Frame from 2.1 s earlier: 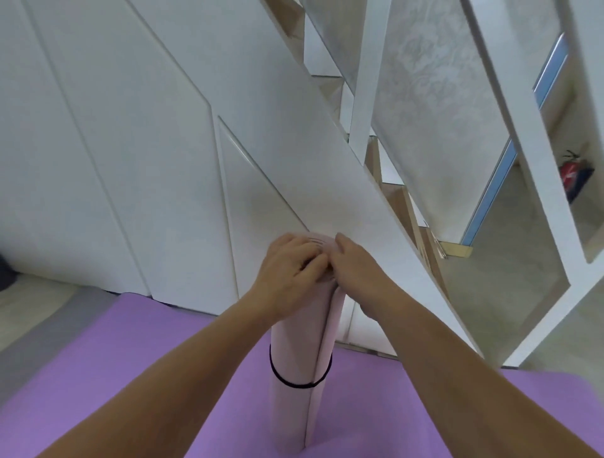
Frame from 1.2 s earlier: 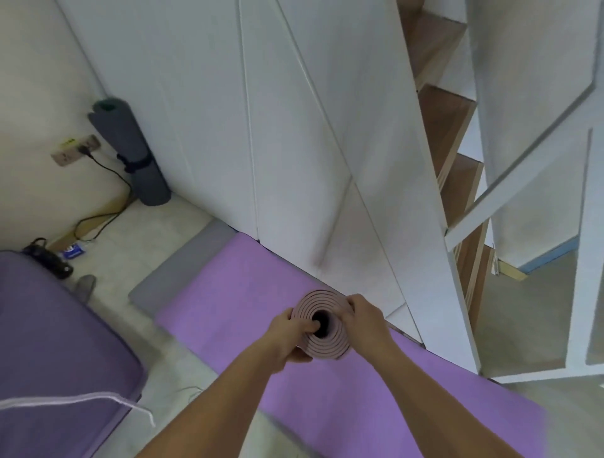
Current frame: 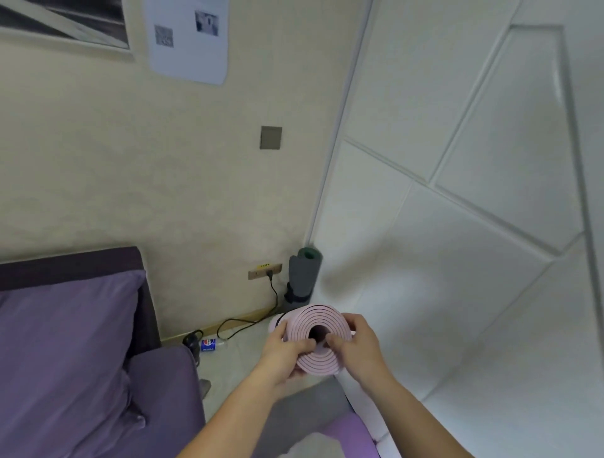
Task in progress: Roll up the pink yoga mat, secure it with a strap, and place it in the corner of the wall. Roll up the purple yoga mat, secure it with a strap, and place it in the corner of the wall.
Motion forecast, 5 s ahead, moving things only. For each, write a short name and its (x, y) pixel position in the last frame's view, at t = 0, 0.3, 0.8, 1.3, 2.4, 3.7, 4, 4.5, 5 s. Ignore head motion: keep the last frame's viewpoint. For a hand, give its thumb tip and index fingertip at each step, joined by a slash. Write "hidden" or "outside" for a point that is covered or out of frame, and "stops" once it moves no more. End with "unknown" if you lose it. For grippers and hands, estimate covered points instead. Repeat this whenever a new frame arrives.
pink yoga mat: (315, 338) (300, 296) (291, 264) (282, 259) (277, 245) (395, 380) (395, 380) hidden hidden
left hand: (318, 346)/(297, 322) (299, 307)/(287, 294) (294, 276)/(282, 279) (282, 268)/(276, 269) (259, 249)/(261, 255) outside outside unknown
right hand: (328, 336)/(336, 318) (308, 298)/(315, 285) (298, 276)/(301, 268) (285, 266)/(289, 263) (276, 252)/(278, 245) outside outside unknown

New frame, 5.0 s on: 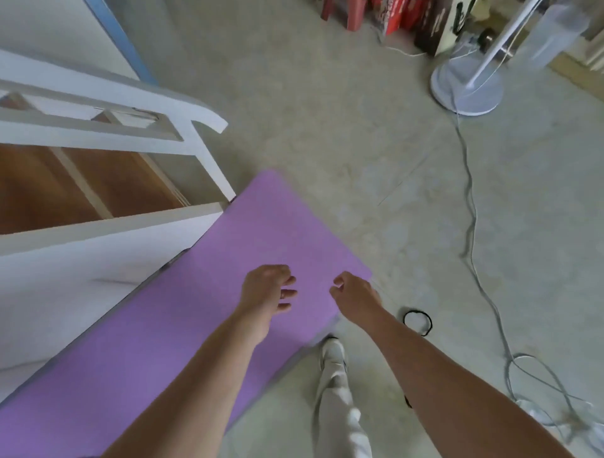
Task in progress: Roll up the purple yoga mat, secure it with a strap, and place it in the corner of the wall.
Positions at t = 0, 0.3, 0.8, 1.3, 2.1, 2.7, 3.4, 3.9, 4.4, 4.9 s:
purple yoga mat: (189, 326) (189, 326) (234, 285) (246, 318) (19, 444) outside outside outside outside outside
left hand: (287, 270)/(292, 268) (320, 244)/(324, 243) (316, 244)/(317, 242) (254, 289)/(256, 263) unknown
right hand: (332, 286)/(334, 281) (338, 258)/(349, 242) (330, 257)/(342, 243) (315, 301)/(305, 280) unknown

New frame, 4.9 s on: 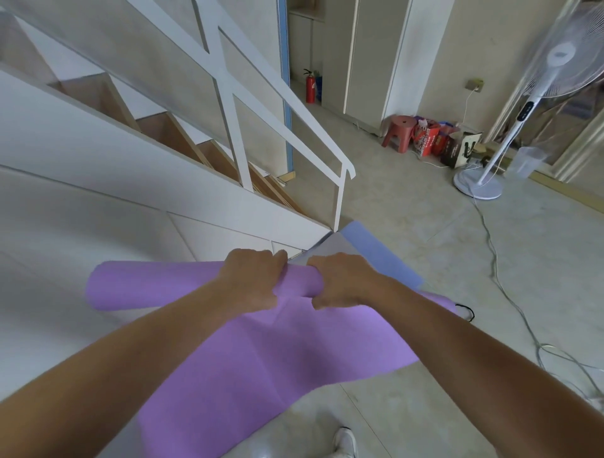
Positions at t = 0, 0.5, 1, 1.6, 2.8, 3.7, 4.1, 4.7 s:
purple yoga mat: (274, 326) (268, 320) (260, 313) (270, 303) (317, 274) (315, 284) (321, 286) (348, 251)
left hand: (272, 286)/(274, 264) (272, 292)/(270, 266) (266, 291)/(264, 261) (278, 285)/(271, 254) (319, 270)/(302, 243) (299, 298)/(304, 256) (312, 297)/(311, 262) (344, 269)/(325, 241)
right hand: (312, 301)/(310, 278) (308, 304)/(302, 277) (300, 300)/(293, 269) (305, 291)/(296, 251) (339, 253)/(325, 219) (344, 288)/(331, 257) (348, 288)/(336, 261) (371, 252)/(352, 238)

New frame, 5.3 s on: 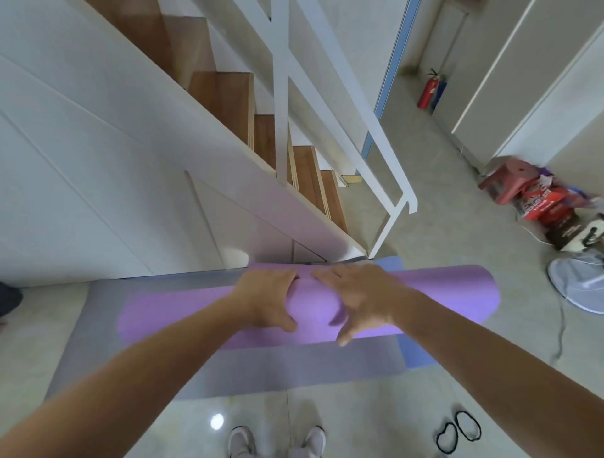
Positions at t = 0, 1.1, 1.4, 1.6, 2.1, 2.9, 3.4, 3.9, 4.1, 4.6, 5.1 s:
purple yoga mat: (310, 304) (309, 315) (315, 317) (304, 316) (285, 316) (297, 315) (293, 304) (291, 307) (300, 300) (300, 287) (289, 276)
left hand: (296, 322)/(294, 282) (303, 324)/(299, 286) (303, 317)/(301, 266) (300, 318)/(292, 282) (289, 317)/(281, 275) (291, 330)/(297, 264) (292, 315)/(293, 257) (294, 312)/(291, 261) (296, 306)/(291, 238) (304, 301)/(297, 234) (281, 278)/(285, 245)
right hand: (339, 340)/(318, 276) (343, 329)/(319, 264) (339, 316)/(325, 275) (344, 324)/(312, 255) (339, 330)/(308, 256) (330, 312)/(310, 269) (329, 307)/(307, 260) (333, 309)/(306, 256) (327, 288)/(305, 248) (334, 281)/(306, 237) (329, 286)/(277, 211)

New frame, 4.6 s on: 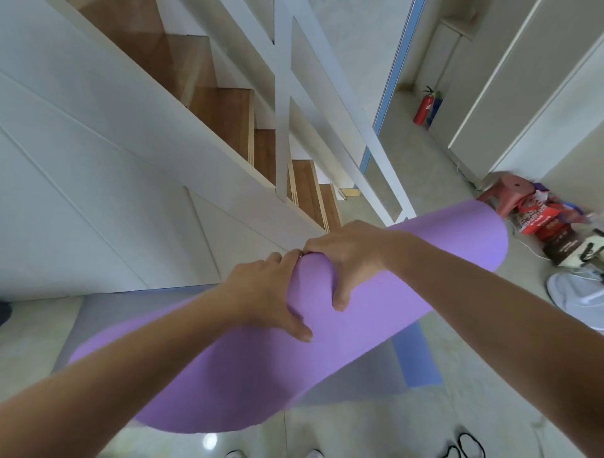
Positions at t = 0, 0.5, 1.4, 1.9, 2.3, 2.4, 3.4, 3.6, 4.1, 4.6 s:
purple yoga mat: (302, 316) (291, 305) (287, 306) (291, 283) (284, 257) (296, 258) (331, 249) (319, 254) (335, 244) (319, 233)
left hand: (307, 332)/(299, 259) (283, 308)/(287, 270) (275, 302)/(276, 270) (292, 290)/(275, 241) (299, 268)/(281, 236) (308, 278)/(300, 250) (340, 236)/(332, 212) (367, 211)/(309, 163) (342, 222)/(340, 186) (357, 198)/(283, 124)
right hand: (338, 311)/(309, 263) (332, 314)/(279, 236) (320, 304)/(281, 246) (326, 286)/(281, 220) (317, 245)/(332, 227) (322, 232)/(328, 224) (316, 270)/(338, 229) (304, 274)/(358, 238) (326, 270)/(351, 221) (286, 262)/(355, 209)

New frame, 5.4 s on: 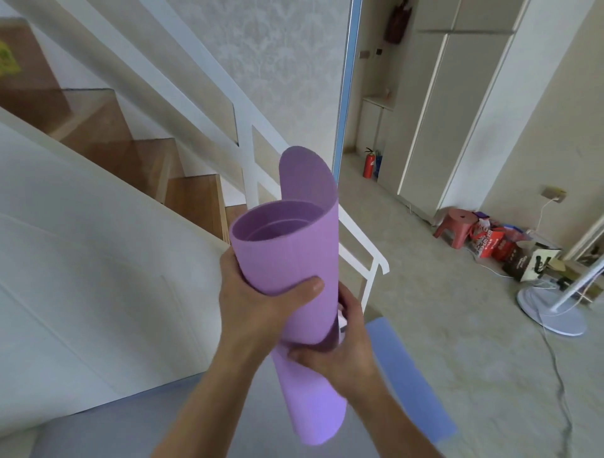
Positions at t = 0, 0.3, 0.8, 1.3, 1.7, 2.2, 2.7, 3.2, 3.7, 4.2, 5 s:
purple yoga mat: (300, 302) (314, 306) (319, 340) (339, 361) (344, 385) (333, 374) (337, 386) (342, 382) (341, 383) (366, 395) (420, 443)
left hand: (325, 286)/(259, 226) (326, 333)/(301, 256) (287, 345)/(310, 320) (319, 344)/(312, 318) (327, 375)/(333, 367) (320, 363)/(325, 359) (331, 371)/(328, 382) (330, 367)/(329, 380) (329, 372)/(328, 379) (350, 401)/(366, 387) outside
right hand: (289, 357)/(328, 280) (326, 368)/(334, 289) (322, 404)/(331, 322) (345, 362)/(334, 339) (340, 371)/(341, 369) (337, 365)/(344, 357) (329, 380)/(342, 362) (332, 381)/(352, 359) (326, 388)/(344, 359) (360, 402)/(376, 369) outside

